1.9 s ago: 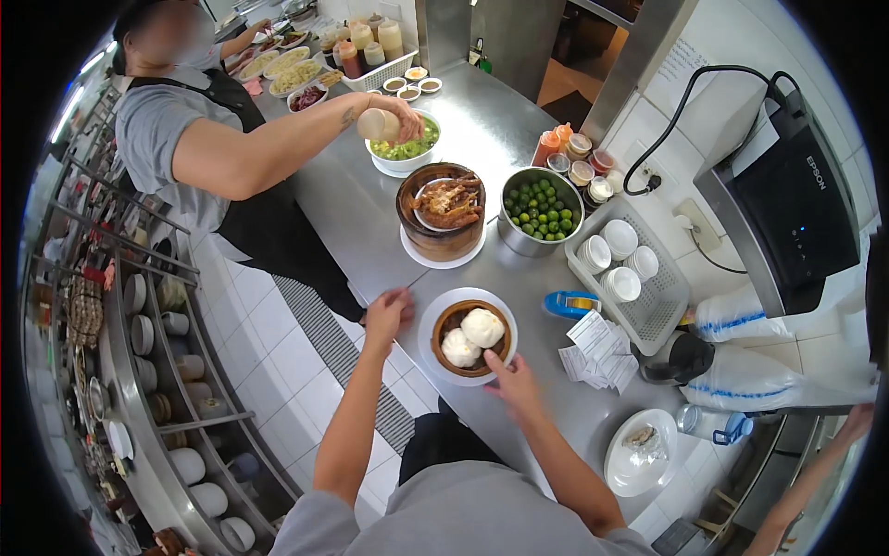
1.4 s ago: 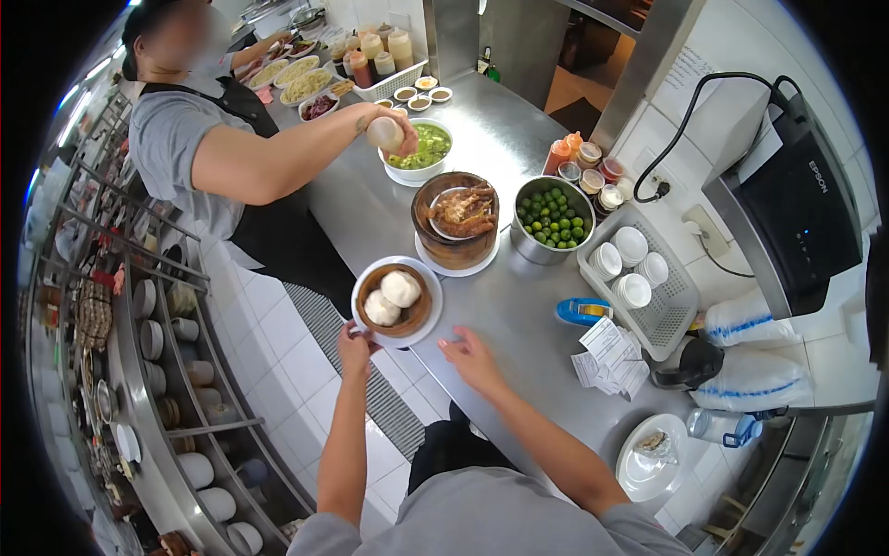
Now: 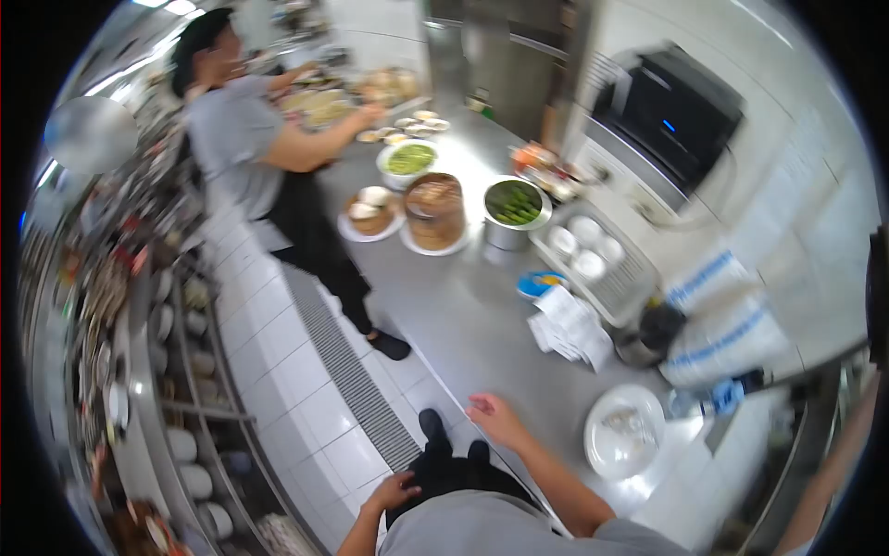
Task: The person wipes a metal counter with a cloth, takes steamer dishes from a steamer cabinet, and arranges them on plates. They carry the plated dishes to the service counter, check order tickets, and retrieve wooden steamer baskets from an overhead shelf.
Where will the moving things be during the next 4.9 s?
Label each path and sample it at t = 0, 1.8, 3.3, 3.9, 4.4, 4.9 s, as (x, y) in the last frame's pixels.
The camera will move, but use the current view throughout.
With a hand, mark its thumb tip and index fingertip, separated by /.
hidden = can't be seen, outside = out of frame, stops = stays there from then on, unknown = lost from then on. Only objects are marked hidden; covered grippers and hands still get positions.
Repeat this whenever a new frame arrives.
white paper napkin: hidden hidden hidden hidden outside (157, 547)
left hand: (420, 486)/(412, 469) (171, 554)/outside unknown
right hand: (467, 409)/(469, 397) (248, 387)/(246, 381) (193, 541)/(188, 539) (192, 541)/(188, 540) (145, 553)/outside (152, 543)/(158, 545)

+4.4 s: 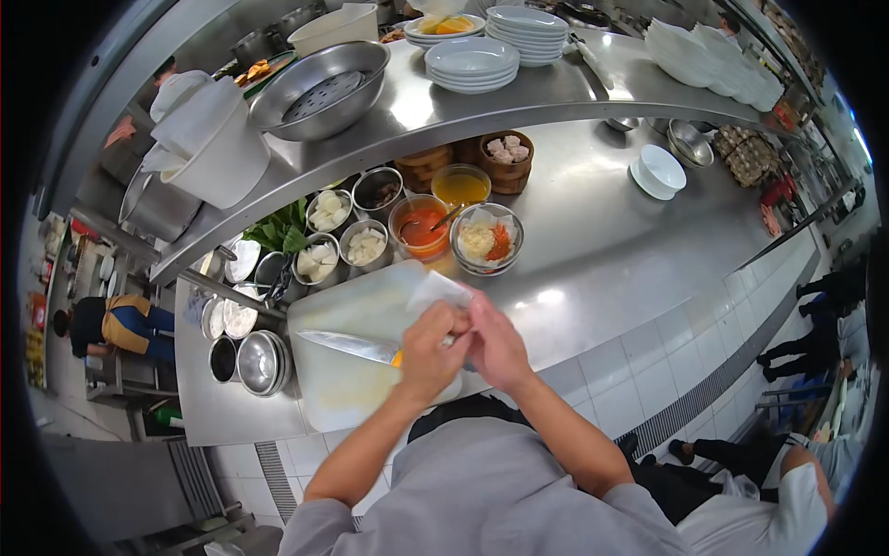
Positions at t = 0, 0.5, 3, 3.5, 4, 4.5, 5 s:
white paper napkin: (439, 293) (503, 351) hidden (664, 491) (718, 404) (731, 436) (738, 455)
left hand: (466, 328)/(457, 323) (507, 349)/(498, 326) outside (657, 463)/(651, 468) (733, 387)/(758, 401) (745, 445)/(761, 442) (733, 477)/(752, 467)
right hand: (479, 303)/(457, 289) (513, 345)/(504, 344) (585, 398)/(588, 390) (645, 438)/(671, 387) (699, 422)/(708, 390) (764, 467)/(759, 426) (746, 483)/(742, 449)

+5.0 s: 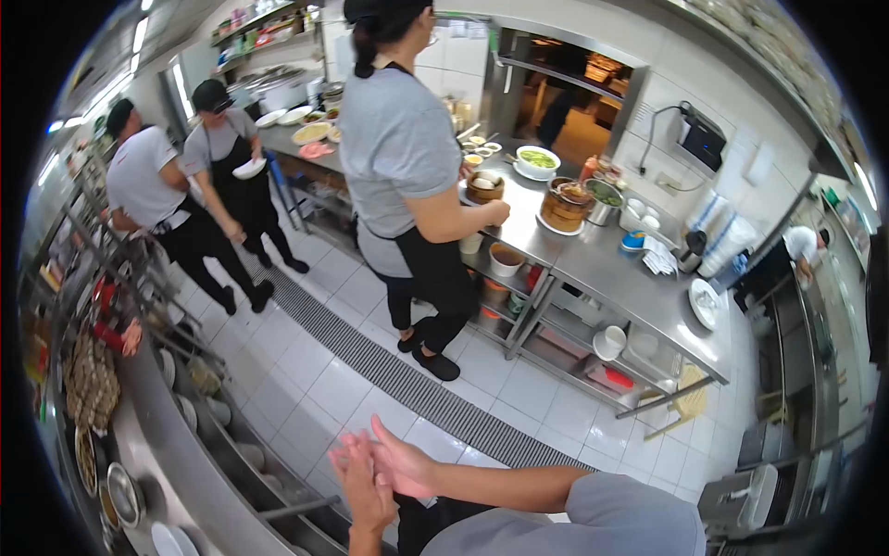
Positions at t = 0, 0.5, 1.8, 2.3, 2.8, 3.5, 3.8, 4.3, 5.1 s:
white paper napkin: (357, 518) (361, 432) (633, 546) hidden outside hidden hidden hidden hidden
left hand: (380, 469)/(352, 436) (337, 414)/(351, 422) (461, 415)/(469, 411) (397, 469)/(394, 466) (382, 480)/(383, 475) (487, 466)/(489, 457) (449, 451)/(448, 445) (468, 427)/(495, 412) (434, 532)/(480, 544)
right hand: (375, 418)/(340, 441) (374, 422)/(353, 419) (634, 545)/(645, 538) unknown

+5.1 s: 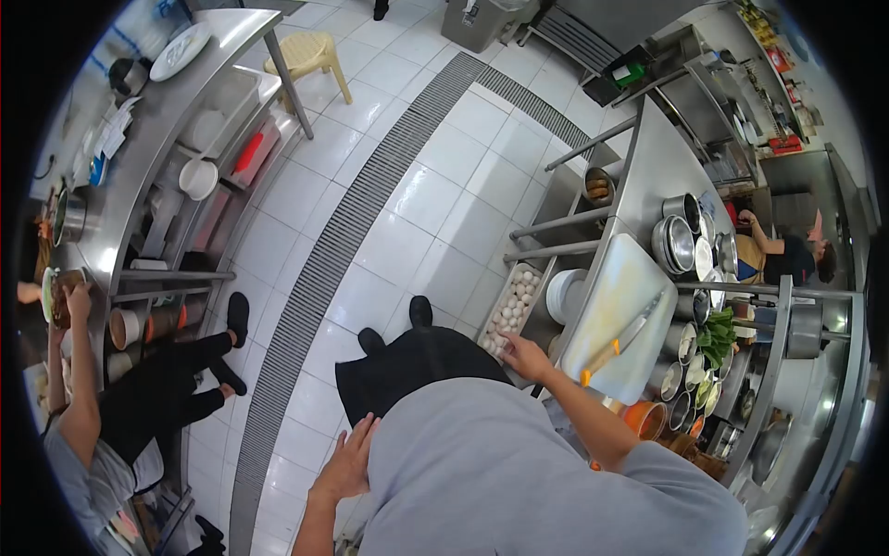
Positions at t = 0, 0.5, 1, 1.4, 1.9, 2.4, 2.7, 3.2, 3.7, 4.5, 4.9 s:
left hand: (362, 467)/(375, 417) (354, 482)/(355, 430) (348, 479)/(349, 430) (349, 438)/(357, 384) (312, 345)/(296, 336) (364, 148)/(356, 147) (373, 209)/(364, 207) (380, 196)/(367, 202) (379, 195)/(368, 200) (376, 203)/(366, 207) (376, 188)/(366, 190)
right hand: (502, 355)/(502, 332) (507, 386)/(507, 366) (504, 381)/(509, 361) (493, 307)/(502, 291) (552, 238)/(557, 236) (575, 235)/(581, 240) (600, 242)/(599, 247) (607, 234)/(603, 238) (606, 234)/(605, 239) (619, 252)/(617, 258) (566, 235)/(563, 238)

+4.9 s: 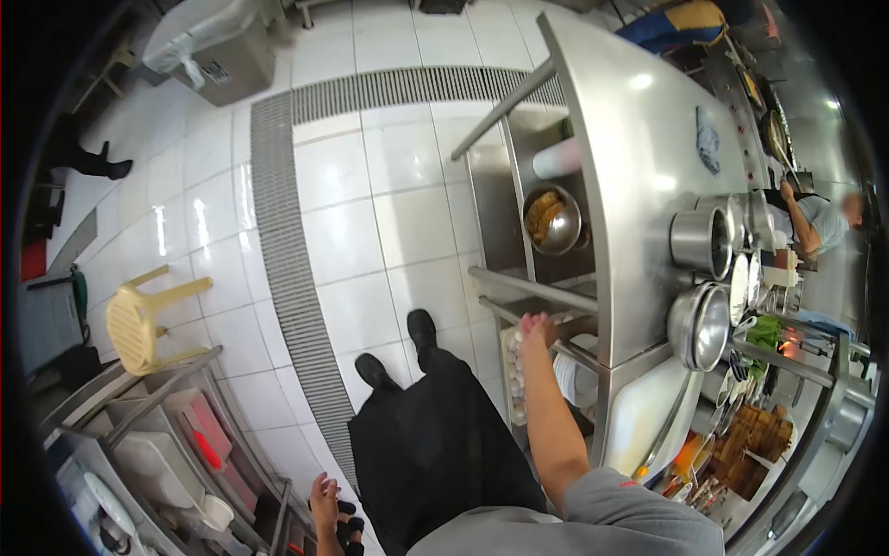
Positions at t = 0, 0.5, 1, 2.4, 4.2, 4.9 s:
left hand: (333, 478)/(325, 470) (317, 514)/(306, 507) (408, 541)/(396, 534) outside outside (238, 542)/(200, 500)
right hand: (540, 307)/(537, 306) (440, 351)/(436, 324) (492, 284)/(494, 271) (409, 381)/(413, 374) (399, 355)/(408, 356) (117, 280)/(122, 262)

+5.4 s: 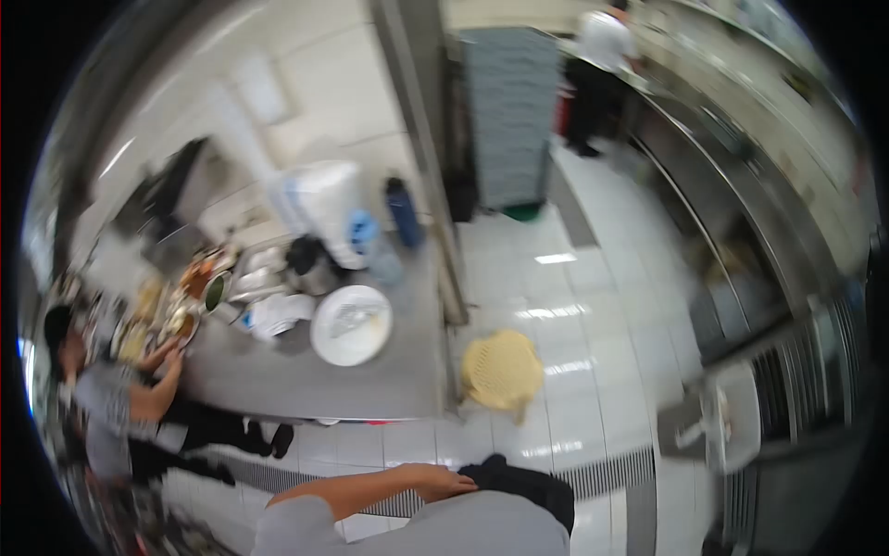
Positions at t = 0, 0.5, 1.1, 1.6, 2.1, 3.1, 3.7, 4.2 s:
left hand: (443, 500)/(472, 488) (512, 483)/(532, 465) (556, 410)/(575, 374) (564, 329)/(574, 306) (623, 151)/(595, 154) (622, 48)/(602, 30) (480, 61)/(450, 53) (422, 48)/(417, 34)
right hand: outside (670, 422)/(670, 422) (608, 276)/(602, 271) (668, 349)/(666, 350) (658, 263)/(659, 269) (621, 234)/(621, 239) (573, 220)/(574, 224) (510, 197)/(509, 197)

